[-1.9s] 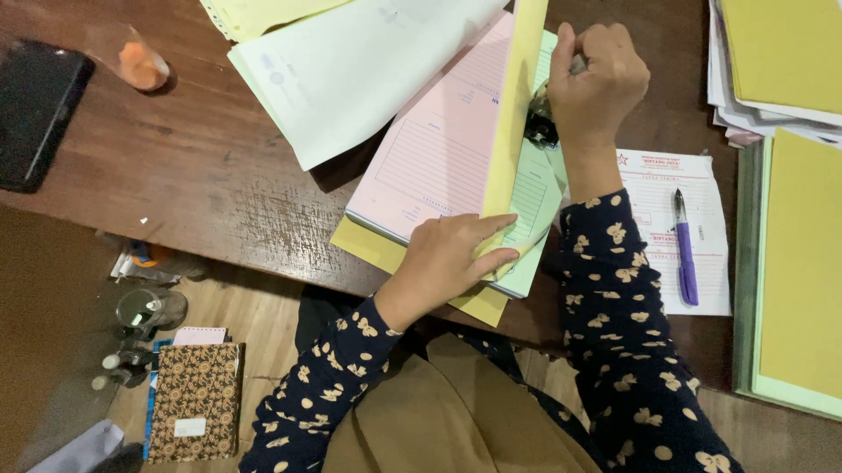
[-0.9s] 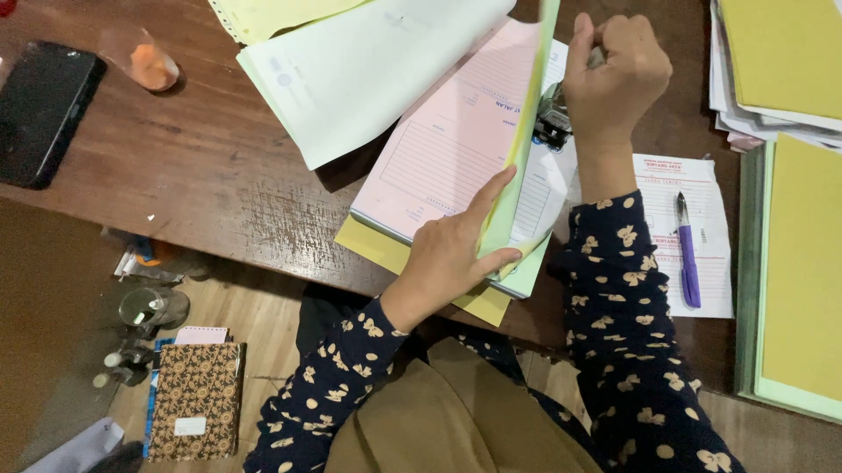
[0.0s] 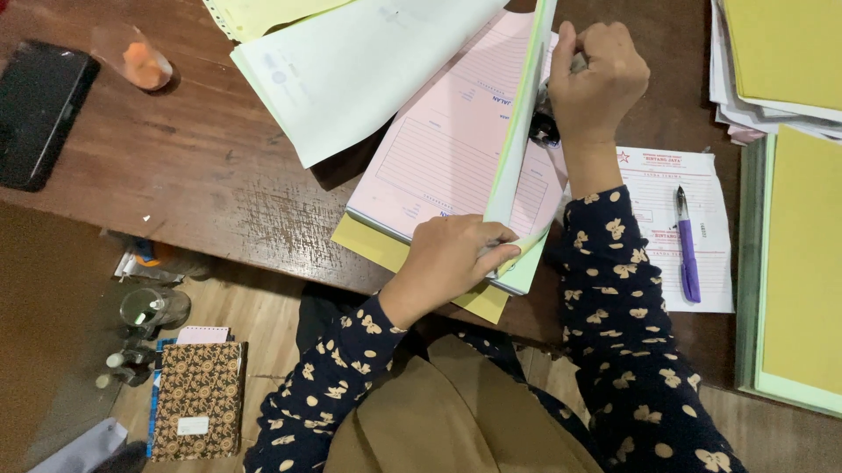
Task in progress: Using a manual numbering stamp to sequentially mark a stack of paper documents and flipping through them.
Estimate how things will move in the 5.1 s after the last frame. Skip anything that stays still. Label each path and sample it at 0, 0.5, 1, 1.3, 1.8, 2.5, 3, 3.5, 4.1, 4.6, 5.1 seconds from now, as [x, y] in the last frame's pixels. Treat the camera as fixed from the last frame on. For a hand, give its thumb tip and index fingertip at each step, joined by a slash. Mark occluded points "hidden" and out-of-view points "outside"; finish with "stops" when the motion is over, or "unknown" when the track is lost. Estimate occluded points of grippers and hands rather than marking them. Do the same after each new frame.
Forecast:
metal numbering stamp: [549, 114] [555, 114] [568, 106] [549, 119] [567, 101] [551, 123] [557, 121] [577, 102] [593, 97] [554, 112] [639, 79]
left hand: [516, 253]/[509, 231] [518, 253]/[502, 206] [523, 255]/[478, 256] [523, 257]/[475, 257] [518, 256]/[516, 208] [517, 254]/[508, 236] [518, 256]/[507, 210] [524, 255]/[487, 246] [523, 257]/[480, 259] [519, 260]/[472, 257] [238, 143]/[218, 136]
right hand: [573, 22]/[582, 63] [588, 14]/[598, 56] [629, 5]/[632, 56] [571, 28]/[579, 67] [616, 5]/[618, 59] [575, 23]/[583, 62] [589, 14]/[598, 56] [640, 2]/[642, 56] outside/[653, 52] [587, 18]/[594, 62] outside/[708, 37]

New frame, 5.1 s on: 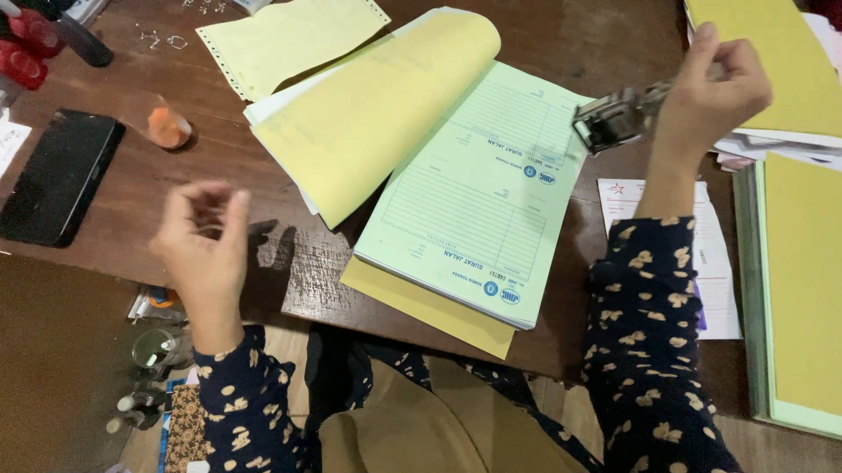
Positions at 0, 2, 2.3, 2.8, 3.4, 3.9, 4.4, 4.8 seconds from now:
metal numbering stamp: [624, 114] [659, 94] stops
yellow perforated paper sheet: [292, 39] [295, 39] [286, 34] [497, 67] [523, 169] [520, 128] [519, 169] [605, 153]
left hand: [247, 194]/[230, 189] [302, 68]/[296, 60] [307, 73]/[296, 65] [437, 33]/[425, 51] [508, 198]/[528, 14] [480, 112]/outside [568, 95]/[564, 57] [633, 44]/[614, 37]

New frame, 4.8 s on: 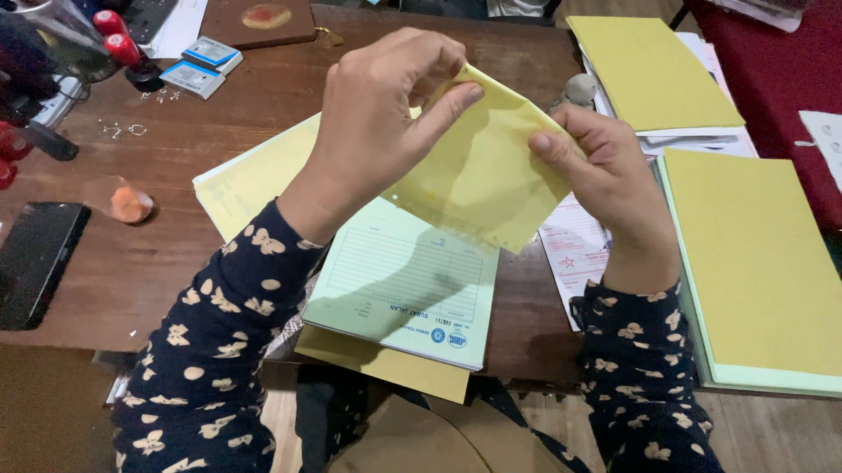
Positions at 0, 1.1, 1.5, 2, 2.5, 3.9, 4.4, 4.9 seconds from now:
metal numbering stamp: [575, 96] [575, 96] [575, 96] [575, 96] [556, 122] [562, 148] [469, 169] [474, 156]
pad of multicolored forms: [405, 263] [405, 263] [405, 263] [405, 263] [405, 263] [407, 223] [396, 214] [427, 206]
yellow perforated paper sheet: [484, 164] [218, 34] [207, 106] [196, 118] stops
left hand: [474, 81]/[458, 79] [213, 58]/[208, 49] [190, 147]/[179, 124] [142, 200]/[123, 192] [200, 215]/[192, 212] [448, 312]/[437, 306] [457, 320]/[405, 323] [426, 310]/[399, 318]
right hand: [536, 134]/[536, 147] [578, 70]/[569, 95] [517, 129]/[519, 135] [552, 98]/[576, 72] [559, 101]/[579, 76] [587, 54]/[602, 94] [453, 111]/[475, 124] [515, 103]/[542, 65]

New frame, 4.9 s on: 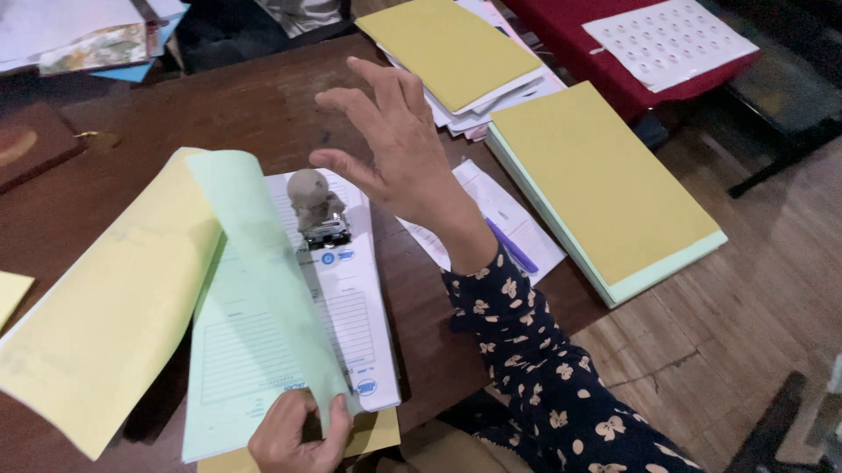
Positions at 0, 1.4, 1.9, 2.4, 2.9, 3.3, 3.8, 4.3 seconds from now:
metal numbering stamp: [318, 210] [318, 210] [318, 210] [315, 223] [316, 221] [319, 221] [317, 241] [315, 242]
pad of multicolored forms: [283, 296] [284, 286] [268, 307] [274, 312] [269, 311] stops
left hand: [340, 395]/[315, 422] [377, 345]/[370, 309] [342, 385]/[326, 323] [356, 389]/[373, 363] [398, 400]/[368, 370] [384, 388]/[362, 362] [371, 383]/[338, 351] [356, 385]/[351, 375]
right hand: [311, 160]/[320, 109] [367, 191]/[362, 175] [356, 189]/[360, 164] [275, 193]/[294, 186] [271, 189]/[297, 185] [280, 173]/[299, 170] [257, 185]/[299, 198] [259, 186]/[297, 199]

